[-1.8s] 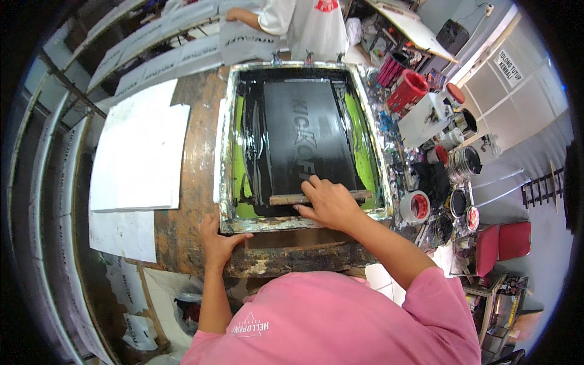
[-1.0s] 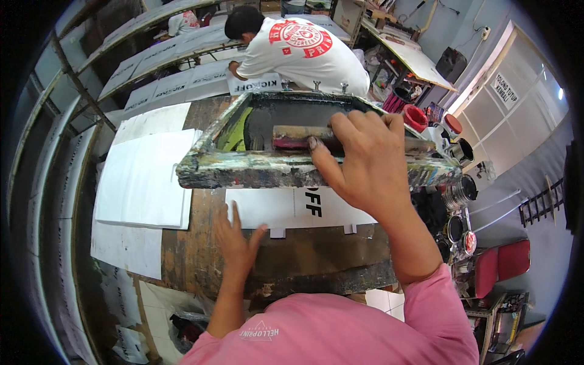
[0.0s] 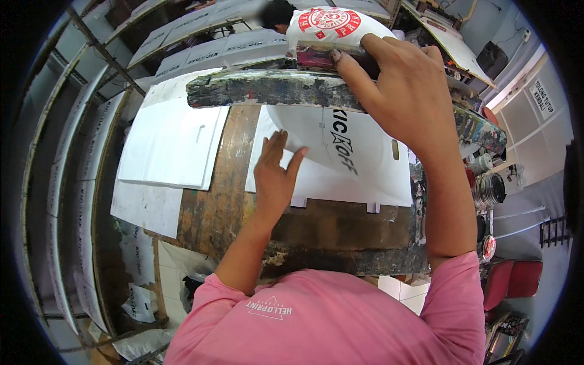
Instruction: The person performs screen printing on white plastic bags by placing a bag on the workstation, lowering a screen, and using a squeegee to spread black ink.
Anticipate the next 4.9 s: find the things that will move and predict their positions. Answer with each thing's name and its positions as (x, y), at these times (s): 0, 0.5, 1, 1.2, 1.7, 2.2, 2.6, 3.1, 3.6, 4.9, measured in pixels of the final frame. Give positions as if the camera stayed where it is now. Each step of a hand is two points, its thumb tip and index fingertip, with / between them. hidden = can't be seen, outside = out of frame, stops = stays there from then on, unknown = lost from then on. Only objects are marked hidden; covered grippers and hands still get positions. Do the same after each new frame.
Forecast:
ink-stained screen printing frame: (342, 89) (327, 76) (340, 83) (337, 122) (336, 146) (333, 152) (336, 146) (346, 142) (337, 103) (335, 75)
wooden squeegee: (374, 64) (367, 51) (372, 60) (370, 131) (344, 216) (343, 129) (344, 103) (362, 201) (377, 86) (380, 52)
white plastic bag: (333, 146) (289, 158) (205, 146) (196, 137) (196, 137) (196, 137) (196, 137) (196, 137) hidden hidden
white plastic bag: (328, 190) (328, 190) (328, 190) (328, 190) hidden hidden hidden hidden (330, 165) (310, 153)
left hand: (301, 154)/(281, 137) (207, 164)/(195, 152) (193, 143)/(169, 123) (230, 189)/(202, 127) (272, 230)/(253, 204) (272, 239)/(251, 214) (274, 234)/(253, 206) (268, 213)/(240, 182) (265, 187)/(243, 173) (204, 154)/(205, 158)
right hand: (343, 65)/(370, 62) (346, 50)/(369, 33) (345, 58)/(370, 26) (337, 133)/(365, 84) (326, 228)/(329, 209) (325, 138)/(328, 122) (322, 109)/(332, 104) (335, 208)/(346, 192) (351, 83)/(374, 65) (352, 43)/(386, 64)

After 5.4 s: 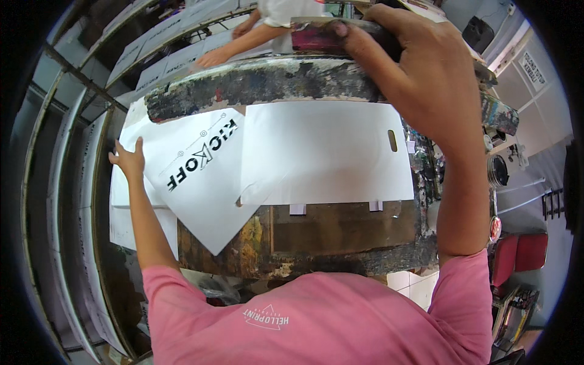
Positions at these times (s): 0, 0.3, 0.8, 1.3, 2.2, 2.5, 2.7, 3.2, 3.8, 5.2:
ink-stained screen printing frame: (324, 75) (335, 89) (334, 141) (327, 147) (333, 148) (330, 144) (318, 127) (320, 82) (331, 87) (327, 94)
wooden squeegee: (379, 38) (388, 59) (355, 175) (327, 80) (346, 198) (360, 197) (369, 133) (361, 47) (370, 56) (366, 60)
white plastic bag: (201, 169) (34, 143) (34, 143) (34, 143) (34, 143) (34, 143) (34, 143) hidden hidden hidden
white plastic bag: (327, 151) (327, 151) (327, 151) (327, 151) (327, 151) (327, 151) (327, 151) (324, 151) (327, 152) (219, 223)
left hand: (137, 140)/(117, 141) (197, 164)/(171, 117) (273, 237)/(246, 202) (277, 247)/(248, 217) (272, 236)/(247, 209) (264, 221)/(223, 190) (247, 190)/(200, 160) (250, 192)/(234, 185) (245, 187)/(242, 182) (131, 185)/(129, 180)
right hand: (341, 30)/(390, 56) (348, 60)/(383, 51) (342, 180)/(334, 163) (310, 84)/(310, 74) (322, 212)/(333, 196) (334, 211)/(346, 193) (339, 146)/(362, 126) (338, 44)/(383, 65) (336, 52)/(380, 67) (335, 63)/(357, 33)

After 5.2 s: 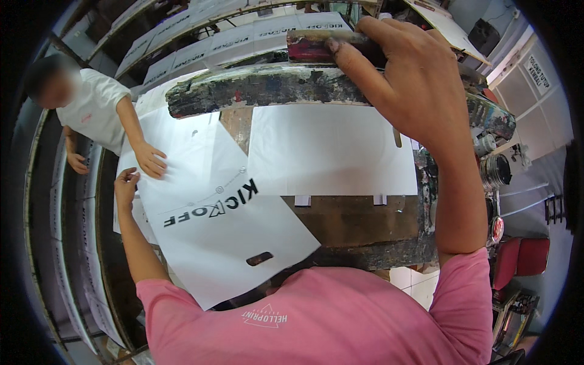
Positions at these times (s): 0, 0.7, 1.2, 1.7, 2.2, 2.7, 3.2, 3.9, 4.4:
ink-stained screen printing frame: (333, 82) (345, 119) (338, 140) (332, 146) (330, 140) (341, 134) (334, 96) (351, 78) (332, 73)
wooden squeegee: (370, 51) (375, 129) (352, 212) (341, 121) (337, 107) (371, 197) (377, 71) (385, 44) (380, 37)
white plastic bag: (224, 214) (136, 181) (136, 181) (136, 181) (136, 181) hidden hidden hidden hidden
left hand: (137, 175)/(135, 170) (211, 193)/(184, 141) (277, 231)/(254, 207) (275, 241)/(252, 217) (280, 235)/(250, 198) (273, 217)/(238, 189) (261, 179)/(240, 168) (256, 178)/(251, 179) (255, 177)/(247, 174)
right hand: (341, 52)/(361, 27) (338, 133)/(361, 82) (332, 227)/(335, 206) (321, 133)/(323, 116) (322, 116)/(330, 109) (345, 208)/(351, 184) (358, 79)/(377, 62) (362, 39)/(392, 49) (364, 42)/(374, 25)

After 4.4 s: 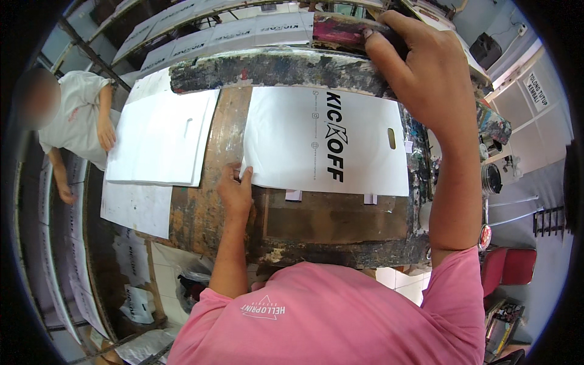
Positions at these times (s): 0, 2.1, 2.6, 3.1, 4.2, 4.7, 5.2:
ink-stained screen printing frame: (338, 68) (340, 74) (339, 75) (327, 72) (352, 62) (373, 51) (345, 105)
wooden squeegee: (388, 38) (383, 42) (383, 43) (380, 45) (396, 34) (348, 13) (348, 91)
white plastic bag: (326, 140) (326, 142) (309, 142) (268, 163) (161, 187) stops
white plastic bag: hidden hidden hidden (373, 147) (333, 144) (348, 137) (330, 138)
left hand: (248, 168)/(239, 166) (240, 153)/(241, 161) (211, 162)/(214, 172) (175, 155)/(176, 163) (336, 177)/(328, 150) (360, 178)/(358, 151) (364, 205)/(356, 172)
right hand: (373, 41)/(383, 27) (370, 45)/(379, 27) (369, 45)/(379, 27) (372, 47)/(384, 33) (379, 24)/(386, 15) outside/(403, 43) unknown

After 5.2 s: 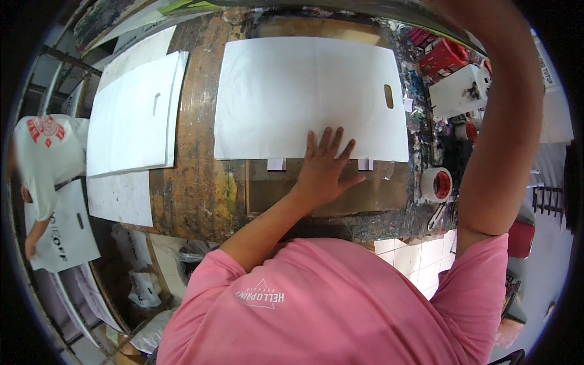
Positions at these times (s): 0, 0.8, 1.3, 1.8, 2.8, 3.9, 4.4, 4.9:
ink-stained screen printing frame: (329, 56) (316, 92) (310, 98) (317, 104) (315, 15) outside outside outside
wooden squeegee: (330, 36) (334, 93) (316, 25) (331, 136) outside outside outside outside
white plastic bag: (310, 99) hidden hidden hidden (316, 113) (310, 97) stops
left hand: (359, 171)/(348, 133) (254, 198)/(225, 173) (255, 210)/(226, 185) (249, 203)/(223, 178) (234, 149)/(212, 138) (225, 140)/(220, 143) (223, 138)/(208, 127) (223, 120)/(216, 123)

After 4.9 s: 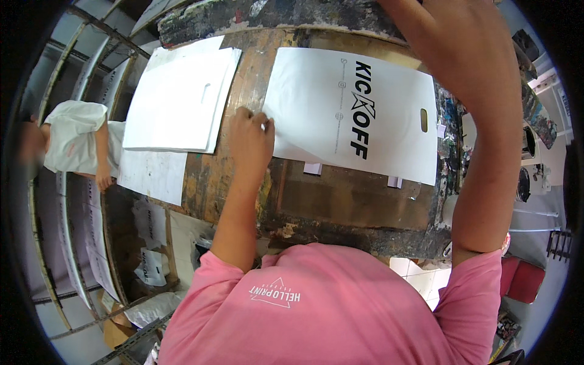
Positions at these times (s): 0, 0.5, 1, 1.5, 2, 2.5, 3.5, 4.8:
ink-stained screen printing frame: (347, 14) outside (318, 1) (368, 90) (356, 114) (356, 112) (326, 59) (371, 11)
wooden squeegee: outside outside outside (399, 109) (360, 183) (359, 56) (393, 32) hidden
white plastic bag: (351, 111) (346, 97) (228, 126) (161, 149) (161, 149) (161, 149) (161, 149) hidden
white plastic bag: hidden (322, 136) (322, 136) (322, 136) (322, 136) (322, 136) (322, 136) (370, 108)
left hand: (269, 118)/(262, 121) (231, 99)/(229, 109) (138, 155)/(138, 161) (248, 158)/(213, 97) (282, 202)/(259, 175) (287, 209)/(259, 169) (301, 165)/(263, 128) (283, 79)/(265, 54)
right hand: outside/(403, 8) outside outside (358, 114)/(387, 85) (337, 195)/(340, 169) (336, 61)/(344, 51) (389, 37)/(406, 13) outside/(423, 4)

